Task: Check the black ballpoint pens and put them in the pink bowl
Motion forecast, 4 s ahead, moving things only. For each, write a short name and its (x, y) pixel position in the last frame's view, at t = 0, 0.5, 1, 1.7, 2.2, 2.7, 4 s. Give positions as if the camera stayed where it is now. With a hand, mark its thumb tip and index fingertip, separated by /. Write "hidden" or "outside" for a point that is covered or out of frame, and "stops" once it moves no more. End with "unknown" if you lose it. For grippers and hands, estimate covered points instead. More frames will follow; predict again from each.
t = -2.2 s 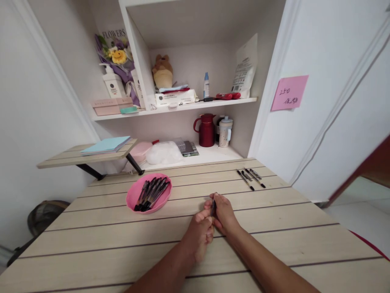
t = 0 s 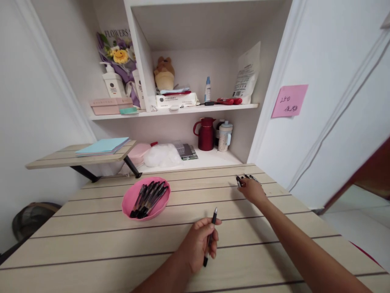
right hand: (239, 190)/(238, 187) (240, 183)/(237, 182) (247, 181)/(246, 184) (212, 208)/(218, 216) (214, 208)/(217, 216) (216, 206)/(214, 212) (240, 204)/(242, 207)

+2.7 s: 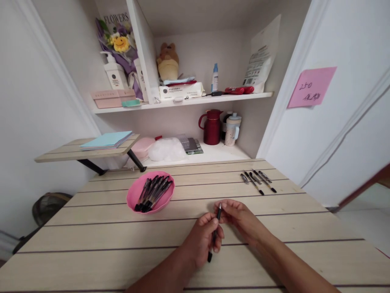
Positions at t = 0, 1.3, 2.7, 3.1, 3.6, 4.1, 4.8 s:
black ballpoint pen: (214, 234) (215, 235) (215, 235) (215, 234) (215, 235) (215, 234) (211, 224)
left hand: (219, 219)/(221, 222) (220, 221)/(223, 224) (221, 222)/(224, 225) (220, 222)/(223, 225) (221, 222)/(224, 225) (221, 221)/(224, 225) (212, 214)/(212, 213)
right hand: (222, 203)/(220, 209) (248, 201)/(250, 204) (250, 186)/(253, 189) (250, 185)/(252, 187) (248, 184)/(252, 186) (247, 183)/(251, 185) (224, 227)/(226, 231)

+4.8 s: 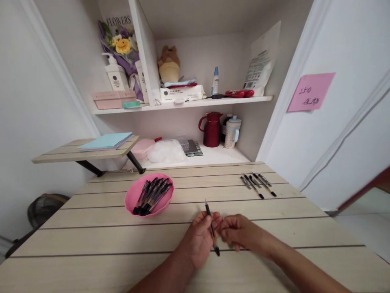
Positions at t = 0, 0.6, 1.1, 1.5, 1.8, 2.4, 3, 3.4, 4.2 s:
black ballpoint pen: (212, 230) (232, 190) (244, 184) (244, 184) (245, 187) stops
black ballpoint pen: hidden hidden hidden hidden hidden hidden (193, 196) (212, 240) (214, 247)
clear pen cap with black clip: hidden hidden hidden hidden hidden hidden (201, 185) (220, 215) (237, 205)
left hand: (212, 219)/(212, 217) (206, 215)/(208, 208) (210, 218)/(212, 213) (210, 219)/(212, 213) (210, 216)/(212, 212) (148, 197)/(147, 196) (189, 204)/(188, 204) (219, 225)/(220, 229) (222, 233)/(227, 232)
right hand: (224, 232)/(227, 236) (239, 203)/(237, 206) (250, 194)/(250, 197) (250, 194)/(252, 195) (242, 204)/(243, 207) (213, 220)/(214, 224) (217, 206)/(216, 211) (220, 209)/(214, 214) (238, 193)/(232, 200)

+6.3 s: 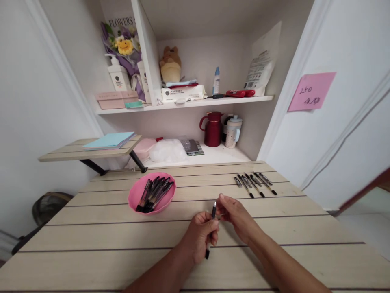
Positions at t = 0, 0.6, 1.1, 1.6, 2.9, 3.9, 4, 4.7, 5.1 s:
black ballpoint pen: (211, 230) (211, 232) (211, 232) (211, 234) (212, 232) (207, 219) (207, 219) (235, 182) (235, 183)
left hand: (220, 222)/(214, 224) (218, 219)/(215, 224) (214, 214)/(220, 221) (214, 213)/(220, 222) (215, 215)/(221, 224) (207, 212)/(207, 210) (206, 211)/(205, 209) (207, 211)/(210, 208) (207, 211)/(210, 208)
right hand: (219, 197)/(218, 209) (216, 202)/(219, 211) (218, 203)/(217, 210) (218, 202)/(215, 209) (243, 192)/(247, 193) (215, 234)/(221, 241) (214, 235)/(220, 242) (242, 193)/(241, 195) (239, 192)/(241, 194)

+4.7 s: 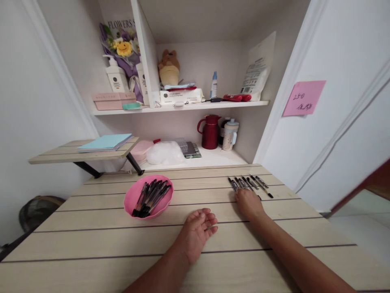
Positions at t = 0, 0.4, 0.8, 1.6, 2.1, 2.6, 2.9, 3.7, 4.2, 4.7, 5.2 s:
black ballpoint pen: hidden hidden hidden hidden hidden hidden (146, 189) (212, 232) (218, 237) (215, 238) (213, 232)
clear pen cap with black clip: hidden hidden hidden hidden hidden hidden hidden (222, 209) (227, 210) (227, 194) (226, 184)
left hand: (205, 215)/(208, 212) (206, 215)/(208, 212) (206, 216)/(208, 213) (207, 217)/(209, 213) (156, 196)/(156, 193) (157, 201)/(152, 204) (158, 203)/(153, 203) (221, 227)/(219, 226) (223, 232)/(224, 225) (218, 231)/(223, 222) (215, 226)/(222, 219)
right hand: (239, 197)/(239, 198) (236, 196)/(238, 198) (239, 196)/(239, 196) (237, 199)/(239, 198) (223, 222)/(223, 225) (240, 201)/(241, 202) (240, 200)/(240, 201) (215, 202)/(211, 208) (224, 201)/(221, 213) (237, 195)/(232, 192) (229, 187)/(230, 187)

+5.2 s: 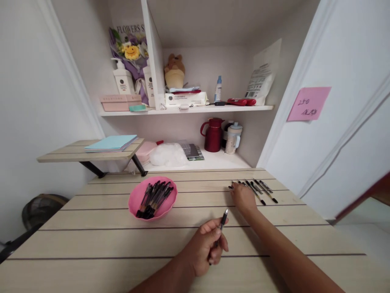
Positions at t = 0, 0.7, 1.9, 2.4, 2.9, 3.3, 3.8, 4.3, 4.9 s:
left hand: (221, 229)/(227, 223) (218, 226)/(224, 224) (220, 228)/(221, 226) (221, 228)/(218, 227) (219, 226)/(222, 227) (218, 224)/(223, 228) (218, 225)/(218, 226) (219, 226)/(221, 225) (219, 227)/(222, 226)
right hand: (233, 191)/(234, 190) (249, 192)/(248, 195) (228, 192)/(228, 202) (220, 205)/(219, 214) (221, 205)/(219, 215) (222, 207)/(219, 213) (223, 205)/(220, 210) (243, 201)/(243, 204) (236, 197)/(238, 201)

